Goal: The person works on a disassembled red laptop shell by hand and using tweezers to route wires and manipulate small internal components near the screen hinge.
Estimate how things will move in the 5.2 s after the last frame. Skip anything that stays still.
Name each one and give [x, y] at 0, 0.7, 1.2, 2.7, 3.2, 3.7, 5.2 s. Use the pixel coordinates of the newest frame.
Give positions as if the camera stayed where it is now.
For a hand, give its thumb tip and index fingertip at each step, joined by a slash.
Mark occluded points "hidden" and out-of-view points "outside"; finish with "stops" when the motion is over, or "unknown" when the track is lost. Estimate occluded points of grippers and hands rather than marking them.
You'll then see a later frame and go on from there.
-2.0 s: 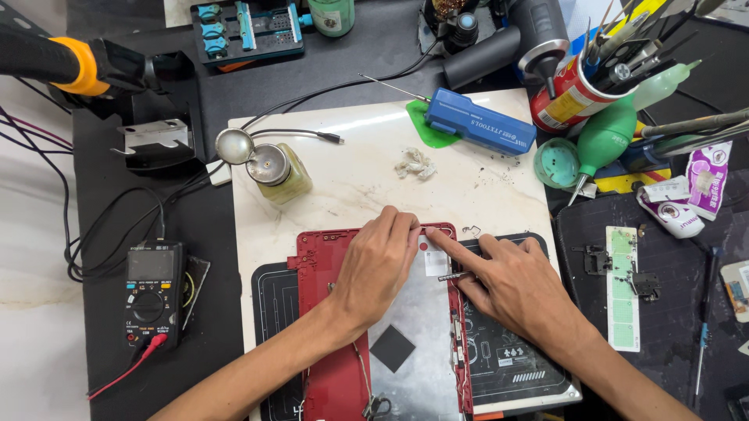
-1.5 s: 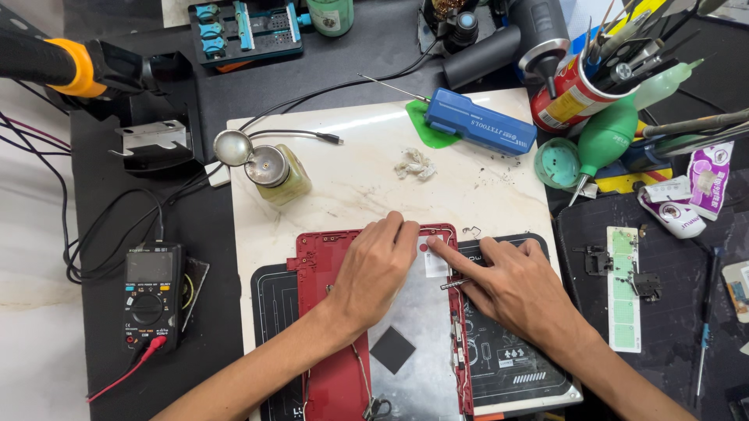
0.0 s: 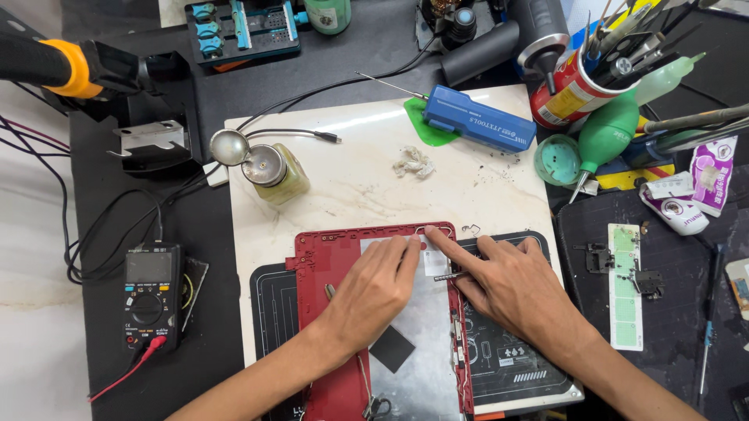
slim metal tweezers: [449, 276] [448, 275] [447, 275] [449, 283] [430, 205] [426, 204] [436, 203]
thin silver laptop cable: [420, 230] [421, 229] [419, 229] [415, 230] [396, 230] [397, 228] [407, 229]
left hand: [397, 273]/[410, 234] [407, 260]/[416, 234] [391, 275]/[407, 228] [375, 266]/[393, 225] [373, 264]/[389, 226] [363, 247]/[373, 217] [370, 250]/[383, 229]
right hand: [457, 281]/[430, 221] [456, 280]/[429, 220] [455, 280]/[428, 222] [466, 281]/[434, 224] [410, 236]/[413, 221] [412, 236]/[420, 222] [421, 233]/[417, 224]

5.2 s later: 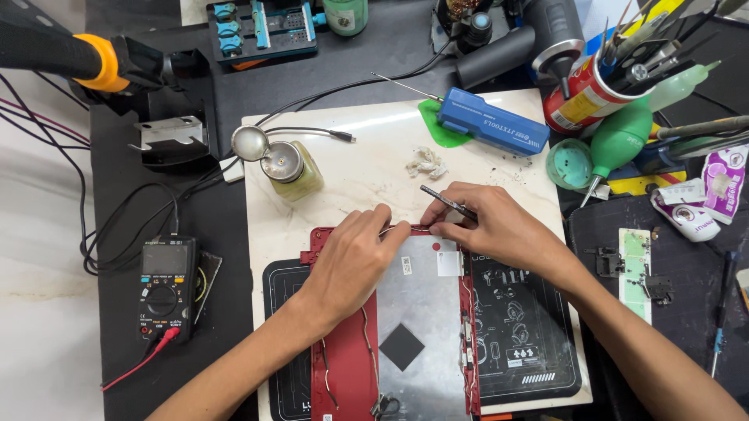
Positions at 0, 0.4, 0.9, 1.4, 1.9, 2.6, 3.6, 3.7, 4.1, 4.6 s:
slim metal tweezers: [449, 203] [450, 204] [490, 178] [492, 190] [485, 195] [472, 203] [476, 205] [476, 205] [470, 210] [429, 244]
right hand: [435, 232]/[430, 223] [435, 230]/[430, 220] [462, 200]/[452, 195] [474, 204]/[461, 191] [470, 212]/[457, 197] [463, 218]/[443, 209] [454, 220]/[444, 212] [456, 219]/[445, 214] [453, 221]/[440, 209] [443, 252]/[410, 229]

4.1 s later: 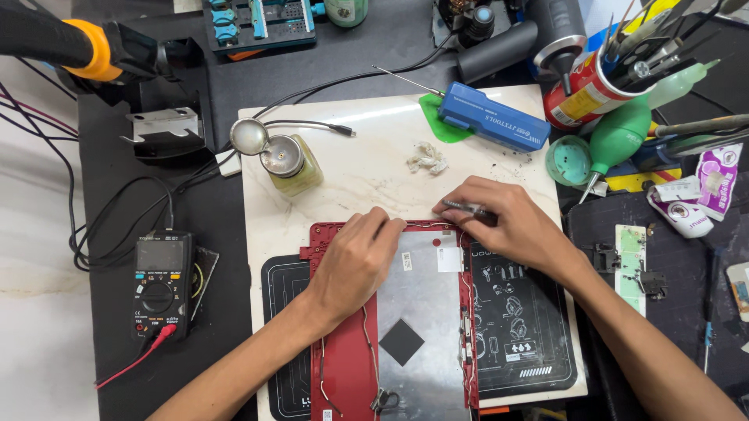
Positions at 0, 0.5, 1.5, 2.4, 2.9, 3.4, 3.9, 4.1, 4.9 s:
slim metal tweezers: [469, 208] [429, 241] [439, 234] [441, 232] [454, 229] [453, 229] [460, 230] stops
thin silver laptop cable: [421, 225] [405, 228] [400, 231] [398, 233] [406, 233] [411, 231] [412, 232] [416, 231] [425, 231]
left hand: [388, 242]/[396, 227] [392, 246]/[393, 229] [375, 270]/[374, 234] [383, 249]/[376, 235] [383, 241]/[380, 233] [384, 243]/[390, 226] [385, 243]/[392, 224] [388, 251]/[395, 231] [392, 253]/[404, 232]
right hand: [453, 219]/[439, 207] [443, 249]/[410, 226] [442, 252]/[418, 214] [441, 250]/[418, 214] [437, 246]/[425, 209] [438, 245]/[427, 205] [464, 240]/[432, 203] stops

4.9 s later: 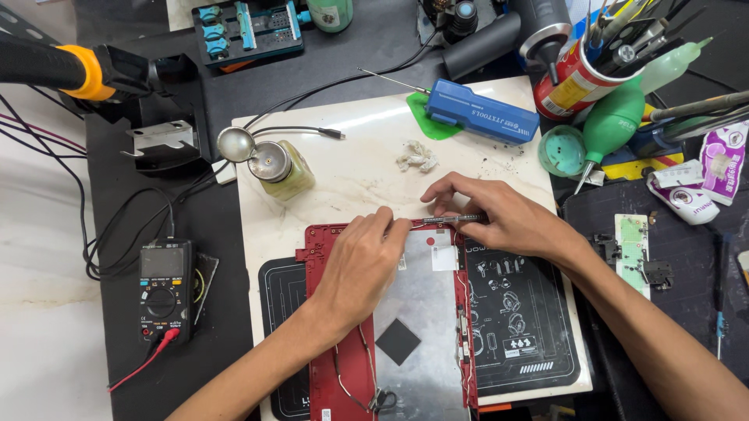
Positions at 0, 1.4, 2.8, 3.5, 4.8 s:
slim metal tweezers: [455, 219] [446, 230] [438, 245] [432, 247] [424, 251]
right hand: [460, 230]/[429, 196] [464, 234]/[437, 217] [479, 239]/[419, 219] [482, 245]/[410, 220] [473, 254]/[415, 218]

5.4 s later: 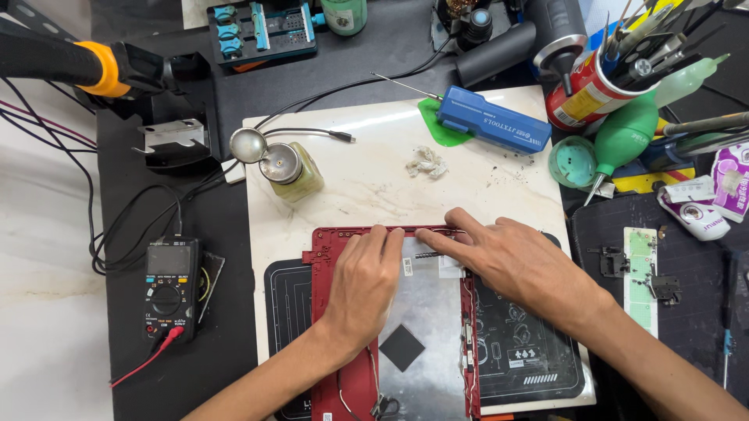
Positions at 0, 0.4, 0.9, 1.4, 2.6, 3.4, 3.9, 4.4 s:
slim metal tweezers: [429, 255] [424, 253] [419, 255] [410, 259] [397, 209] [402, 208] [403, 209] [408, 208]
left hand: [382, 265]/[395, 231] [386, 260]/[395, 236] [389, 262]/[394, 240] [376, 266]/[388, 231] [379, 260]/[390, 235] [371, 257]/[377, 238] [363, 263]/[378, 229] [361, 261]/[376, 223]
right hand: [481, 258]/[417, 221] [471, 258]/[409, 218] [444, 260]/[408, 225] [450, 261]/[410, 225] [413, 223]/[417, 210] stops

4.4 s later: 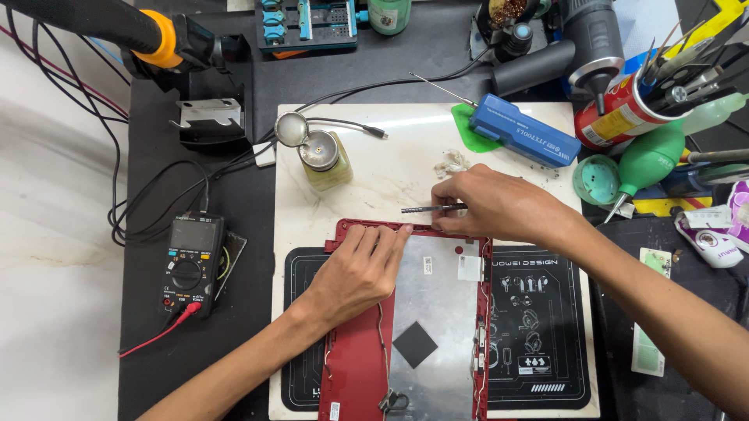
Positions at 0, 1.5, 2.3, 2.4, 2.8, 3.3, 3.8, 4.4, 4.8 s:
slim metal tweezers: [433, 208] [415, 200] [418, 205] [420, 204] [421, 200] [407, 199] [406, 205] [408, 198] [396, 201]
thin silver laptop cable: [421, 229] [403, 227] [399, 225] [396, 224] [395, 225] [393, 225] [391, 226] [394, 226] [385, 225]
left hand: [380, 255]/[400, 219] [375, 246]/[385, 220] [365, 246]/[380, 220] [364, 240]/[373, 221] [363, 239]/[371, 220] [363, 240]/[372, 221] [367, 241]/[373, 223] [354, 253]/[371, 222] [355, 251]/[370, 218]
right hand: [437, 228]/[441, 213] [418, 228]/[429, 220] [417, 228]/[426, 213] [416, 226]/[426, 215] [415, 220]/[423, 209] [418, 221]/[430, 215] [412, 221]/[421, 210] [413, 222]/[424, 213] [392, 223]/[410, 212]

